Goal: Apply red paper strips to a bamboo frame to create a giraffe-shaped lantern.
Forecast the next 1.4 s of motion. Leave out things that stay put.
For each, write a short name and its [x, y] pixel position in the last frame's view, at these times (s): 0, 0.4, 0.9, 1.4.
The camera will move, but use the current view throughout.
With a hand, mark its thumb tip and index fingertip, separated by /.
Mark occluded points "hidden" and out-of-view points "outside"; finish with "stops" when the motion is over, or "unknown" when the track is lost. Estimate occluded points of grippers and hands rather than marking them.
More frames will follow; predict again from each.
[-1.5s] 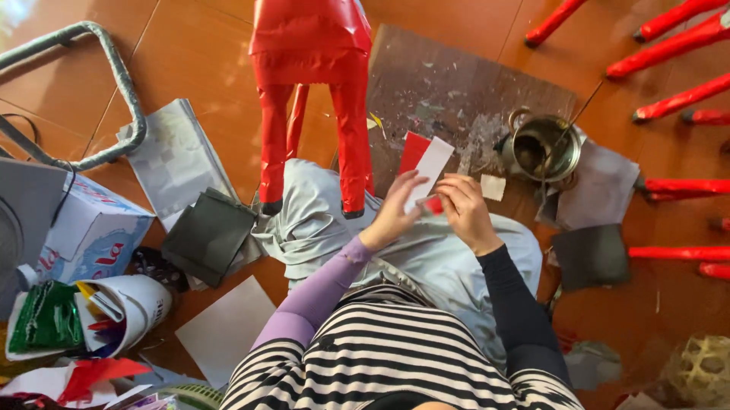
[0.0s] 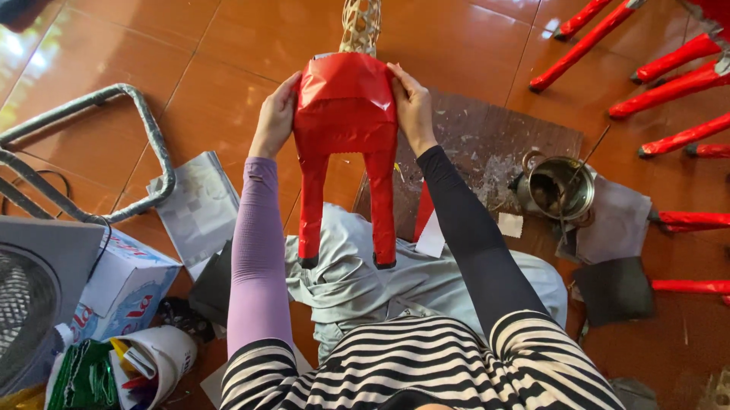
left hand: [295, 91]/[300, 70] [303, 106]/[309, 85] [292, 98]/[312, 88] [284, 83]/[287, 72]
right hand: [393, 78]/[390, 62] [400, 95]/[391, 73] [401, 101]/[389, 78] [405, 96]/[387, 78]

